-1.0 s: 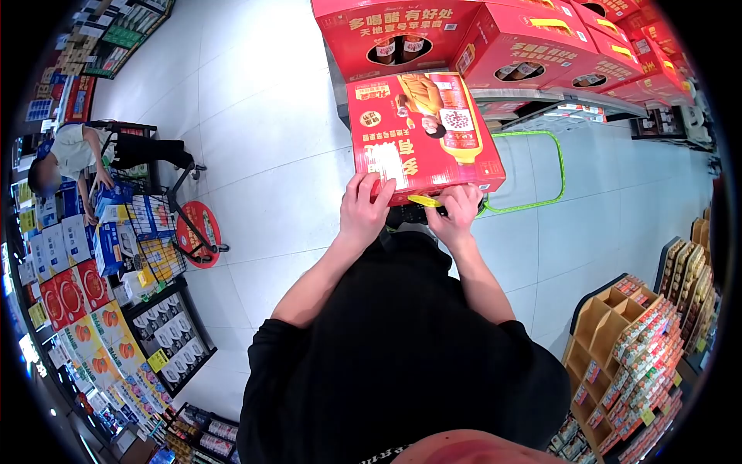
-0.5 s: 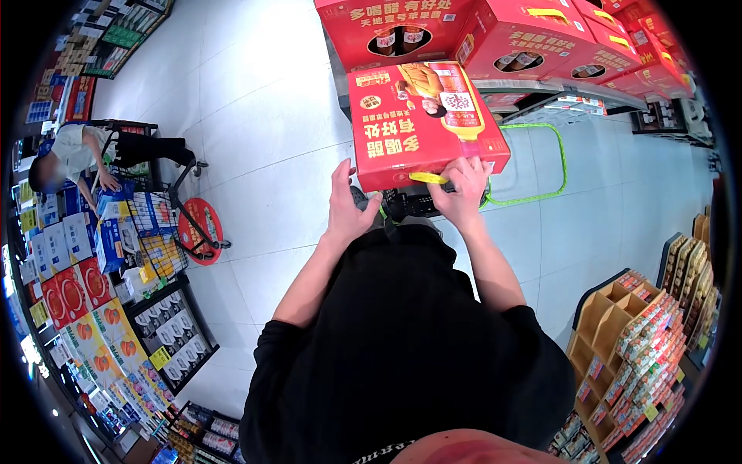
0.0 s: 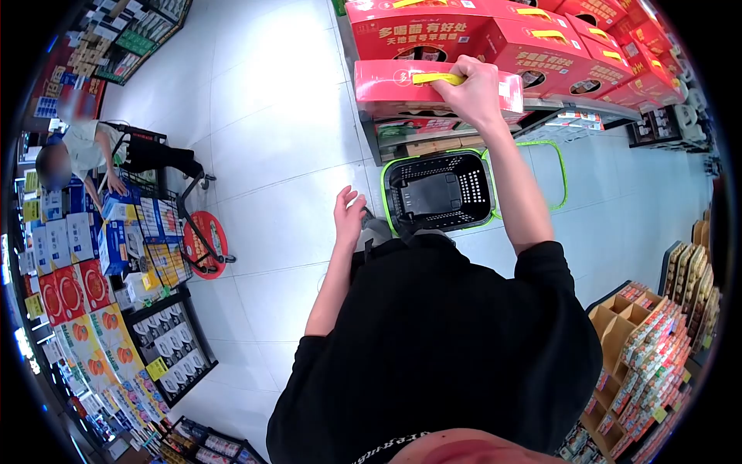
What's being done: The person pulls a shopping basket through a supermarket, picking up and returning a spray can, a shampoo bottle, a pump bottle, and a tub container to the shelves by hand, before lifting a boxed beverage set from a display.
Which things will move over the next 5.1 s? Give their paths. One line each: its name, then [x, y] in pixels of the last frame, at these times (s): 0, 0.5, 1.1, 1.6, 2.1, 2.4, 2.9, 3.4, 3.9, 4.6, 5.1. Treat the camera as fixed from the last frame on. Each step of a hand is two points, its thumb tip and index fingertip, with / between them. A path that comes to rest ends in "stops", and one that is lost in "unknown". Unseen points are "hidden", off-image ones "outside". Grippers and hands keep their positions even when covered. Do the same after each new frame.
red beverage gift box with yellow handle: [431, 93] [411, 153] [380, 169] [374, 172] [362, 175] [324, 186] [308, 185] [260, 187] [264, 186] [312, 175] [291, 172]
left hand: [360, 196]/[350, 187] [361, 169]/[386, 158] [348, 217]/[370, 206] unknown
right hand: [438, 80]/[456, 81] [439, 111]/[462, 118] [369, 88]/[375, 86] [357, 88]/[368, 87] [349, 92]/[367, 93] [320, 106]/[354, 102] [269, 127]/[295, 99] [264, 99]/[273, 67] [287, 63]/[289, 57] [329, 71]/[333, 61] [288, 82]/[351, 74]

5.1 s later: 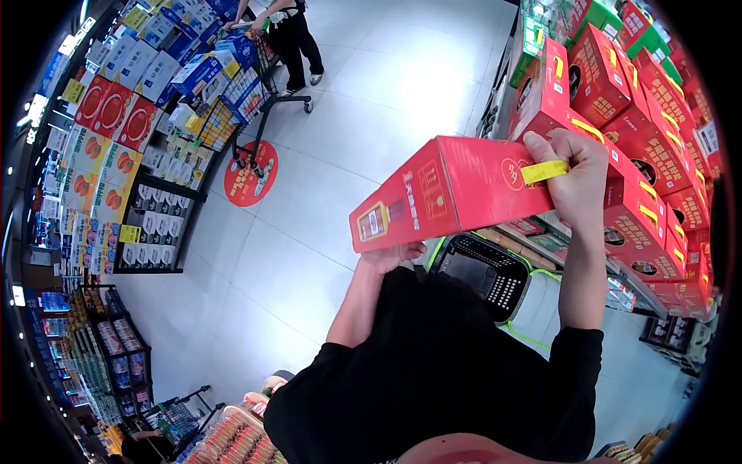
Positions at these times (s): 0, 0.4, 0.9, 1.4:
red beverage gift box with yellow handle: [452, 189] [480, 159] [480, 165] [468, 165]
left hand: [377, 212]/[418, 211] [371, 209]/[437, 205] [388, 220]/[435, 212] [428, 227]/[420, 209]
right hand: [528, 137]/[567, 172] [535, 77]/[564, 106] [519, 85]/[533, 102] [512, 94]/[524, 105]

